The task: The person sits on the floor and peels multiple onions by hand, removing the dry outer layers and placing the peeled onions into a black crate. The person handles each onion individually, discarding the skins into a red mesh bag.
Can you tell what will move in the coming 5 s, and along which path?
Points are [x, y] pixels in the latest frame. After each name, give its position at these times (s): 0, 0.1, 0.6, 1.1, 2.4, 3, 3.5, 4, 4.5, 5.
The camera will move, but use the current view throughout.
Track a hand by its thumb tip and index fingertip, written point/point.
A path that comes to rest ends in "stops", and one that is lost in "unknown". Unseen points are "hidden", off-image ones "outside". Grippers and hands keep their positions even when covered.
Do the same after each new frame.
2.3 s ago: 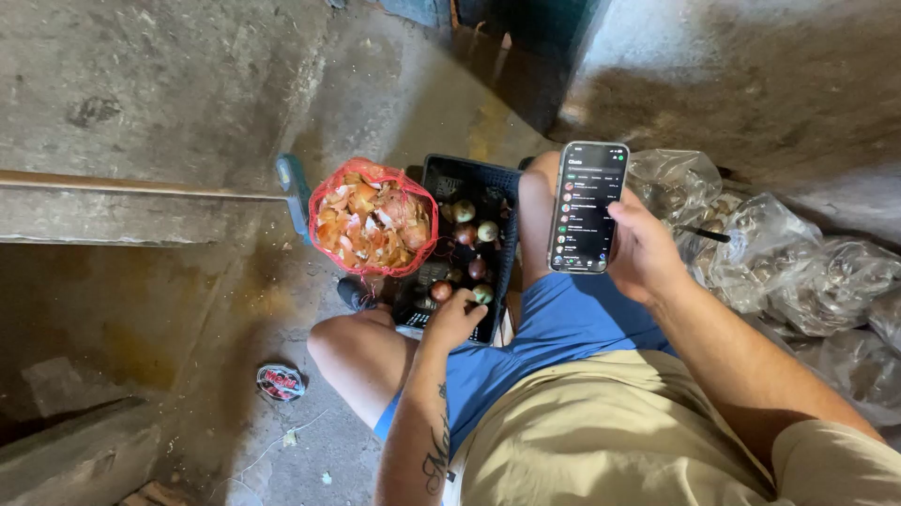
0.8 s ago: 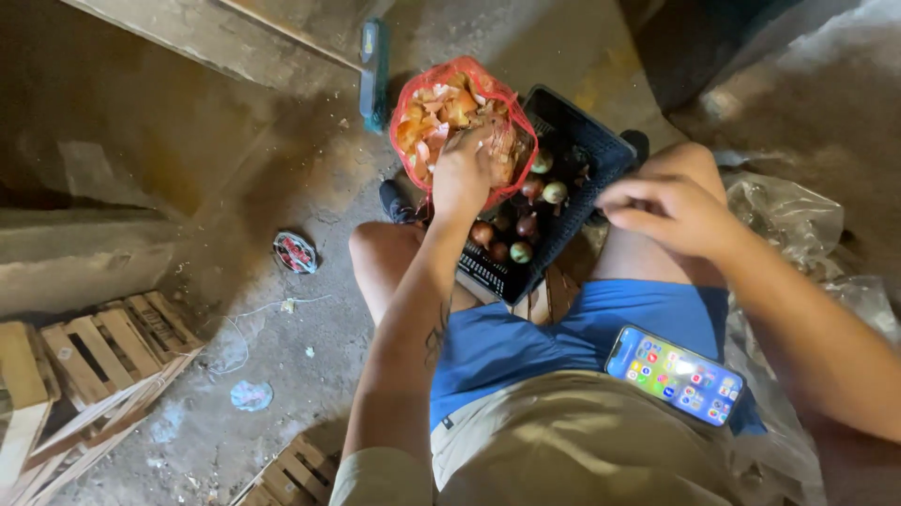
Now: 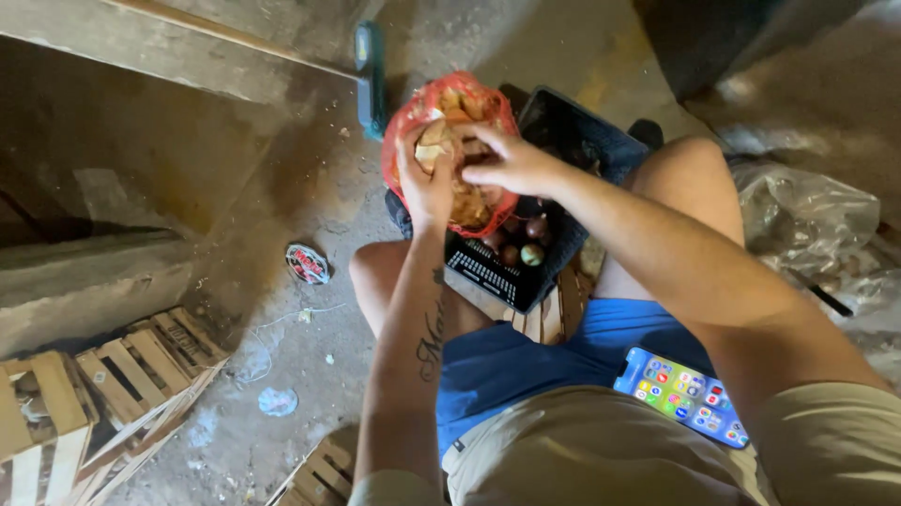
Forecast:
large pinkish onion: [439, 146] [447, 149] [463, 169] [439, 171] [439, 196] [464, 174] [479, 173] [486, 160] stops
left hand: [442, 157]/[430, 122] [433, 138]/[424, 131] [485, 203]/[439, 158] [465, 181]/[427, 158] [443, 196]/[424, 171] [460, 173]/[448, 152] [453, 176]/[449, 172] [476, 183]/[457, 170] [458, 171]/[452, 170] [470, 175]/[463, 173]
right hand: [459, 175]/[454, 131] [452, 186]/[453, 126] [461, 138]/[465, 137] [466, 144]/[467, 92] [463, 179]/[437, 112] [462, 185]/[451, 129] [470, 198]/[457, 150] [488, 187]/[470, 141] stops

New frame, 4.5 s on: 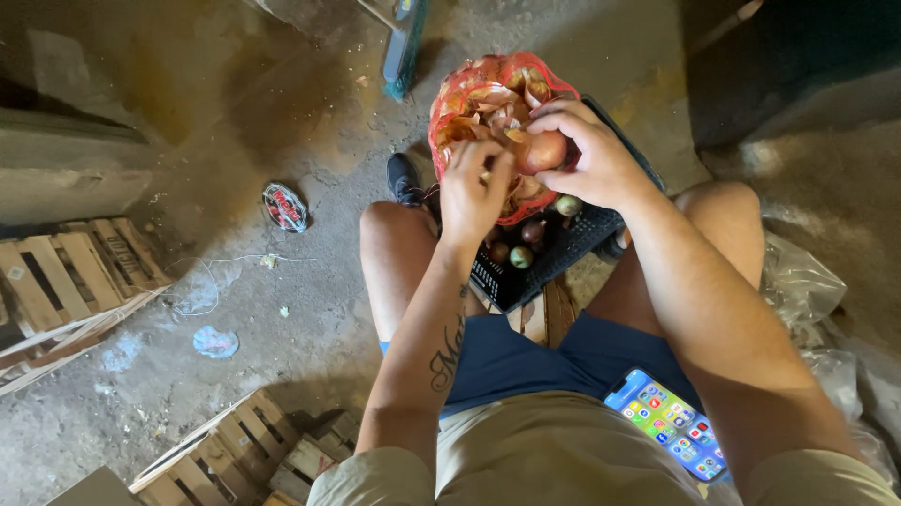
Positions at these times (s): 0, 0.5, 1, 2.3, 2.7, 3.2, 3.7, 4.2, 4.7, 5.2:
large pinkish onion: [542, 152] [540, 150] [541, 149] [533, 148] [522, 152] [504, 155] [502, 161] [489, 154] [481, 172] [506, 153]
left hand: [509, 155]/[502, 153] [519, 163]/[513, 159] [505, 152]/[499, 146] [481, 148]/[475, 152] [519, 169]/[497, 133] [512, 174]/[486, 127] [507, 179]/[485, 138] [477, 163]/[459, 138] [458, 158]/[459, 153] [488, 144]/[494, 122]
right hand: [540, 177]/[529, 127] [537, 178]/[527, 129] [535, 174]/[531, 126] [534, 173]/[530, 129] [535, 167]/[528, 120] [522, 154]/[515, 140] [524, 143]/[526, 142] [510, 170]/[496, 128] [491, 201]/[489, 144] [492, 195]/[505, 112]

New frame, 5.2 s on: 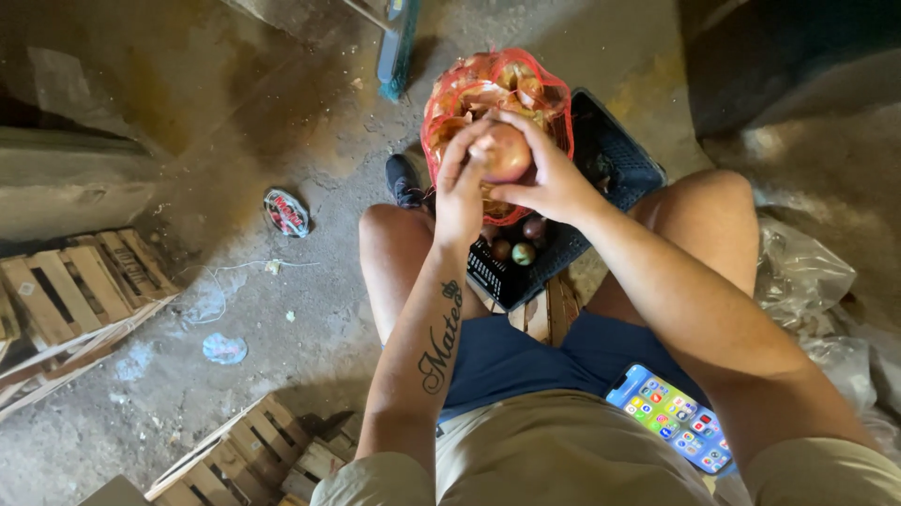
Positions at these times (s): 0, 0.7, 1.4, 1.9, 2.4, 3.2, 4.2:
large pinkish onion: [500, 153] [533, 152] [575, 165] hidden hidden hidden hidden
yellow-red onion: hidden hidden hidden [504, 157] [481, 164] [513, 146] [483, 158]
left hand: [481, 144]/[486, 122] [454, 147]/[443, 115] [524, 209]/[542, 169] [521, 176]/[491, 133] [502, 173]/[474, 140] [489, 144]/[486, 142] [459, 143]/[461, 131]
right hand: [487, 196]/[497, 111] [529, 170]/[537, 128] [576, 132]/[578, 142] [555, 137]/[560, 140] unknown

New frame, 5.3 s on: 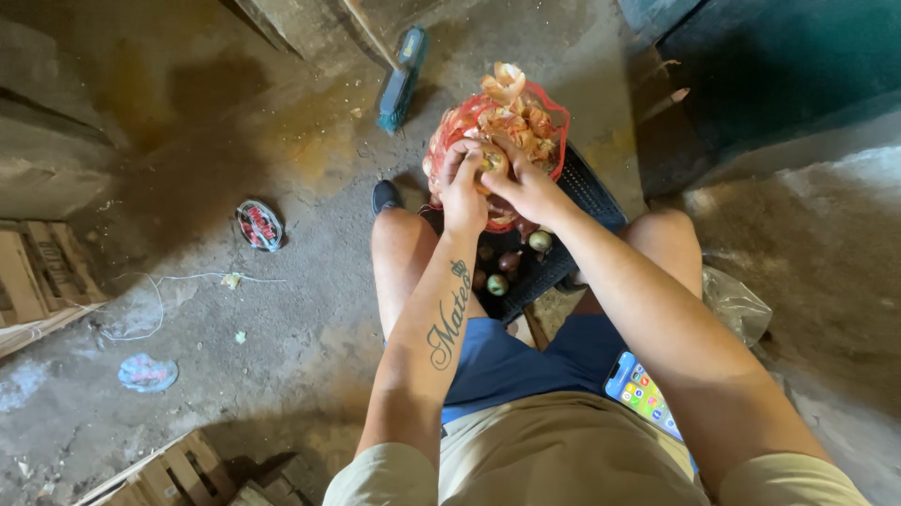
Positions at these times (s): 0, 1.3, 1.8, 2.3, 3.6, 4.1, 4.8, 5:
yellow-red onion: [490, 163] [546, 183] [592, 223] [552, 222] [561, 228] [561, 228] [561, 228] hidden
small orange onion: hidden hidden hidden hidden hidden [514, 169] [492, 158] [487, 167]
left hand: [477, 151]/[478, 146] [528, 167]/[525, 164] [481, 165]/[475, 135] [506, 184]/[510, 168] [491, 165]/[503, 120] [532, 191]/[508, 146] [495, 157]/[488, 143] [475, 145]/[480, 150]
right hand: [476, 168]/[483, 139] [554, 178]/[540, 154] [583, 193]/[583, 191] [561, 201]/[563, 192] [577, 183]/[576, 156] [527, 143]/[515, 168] [527, 160]/[527, 151] [494, 182]/[502, 141]

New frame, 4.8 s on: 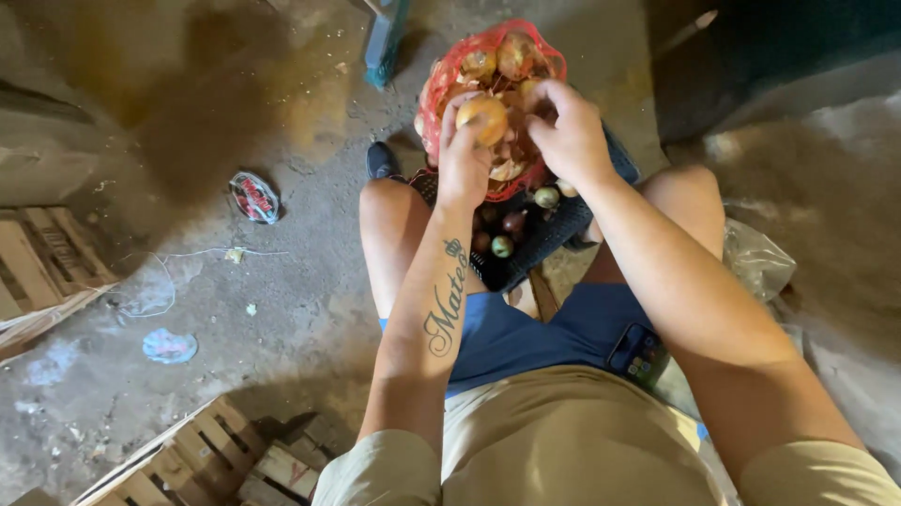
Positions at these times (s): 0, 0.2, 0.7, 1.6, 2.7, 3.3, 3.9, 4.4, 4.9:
small orange onion: [481, 121] [379, 180] [306, 263] [378, 245] [448, 242] [430, 249] [477, 250] [624, 197] [597, 243]
left hand: [484, 120]/[476, 103] [461, 108]/[468, 113] [479, 107]/[488, 95] [475, 117]/[472, 92] [477, 127]/[479, 97] [478, 136]/[473, 93] [464, 115]/[475, 111] [495, 155]/[497, 145] [476, 169]/[469, 148]
right hand: [520, 123]/[520, 112] [484, 150]/[491, 102] [505, 121]/[508, 120] [500, 127]/[500, 110] [521, 134]/[512, 95] [517, 115]/[528, 115] [478, 196]/[495, 130] [553, 192]/[559, 175] [563, 173]/[569, 156]

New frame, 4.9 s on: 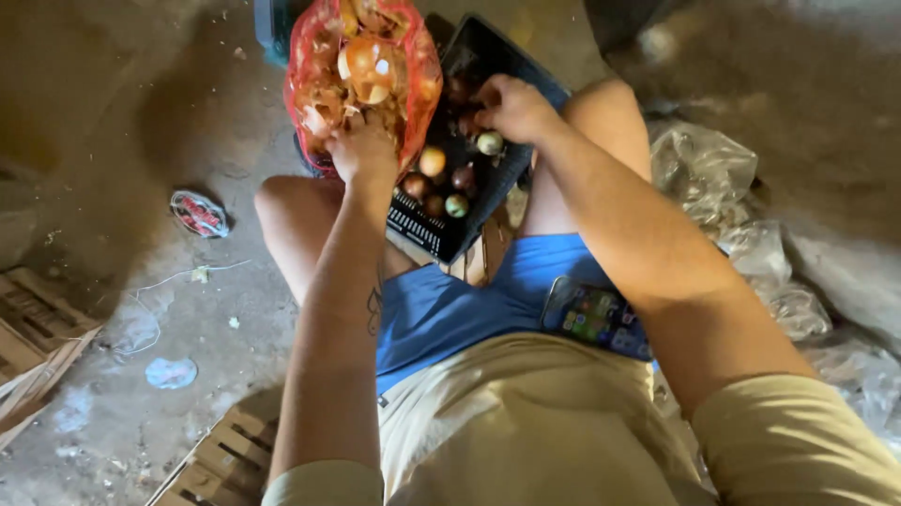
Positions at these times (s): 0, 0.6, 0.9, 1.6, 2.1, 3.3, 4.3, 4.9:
smartphone: [600, 319] [600, 319] [584, 313] [562, 339] stops
golden-brown onion: hidden hidden hidden [328, 100] [338, 117] [353, 142] [336, 123] [487, 147]
left hand: [381, 134]/[370, 112] [366, 144]/[351, 102] [359, 132]/[343, 107] [343, 106]/[344, 102] [372, 125]/[332, 111] [317, 114]/[352, 129] [314, 107]/[349, 99] [300, 116]/[291, 106]
right hand: [474, 116]/[479, 94] [514, 202]/[504, 170] [585, 361]/[588, 281] [391, 172]/[382, 136] [386, 112]/[404, 97] [335, 128]/[341, 110] [347, 141]/[323, 109] [454, 142]/[462, 126]

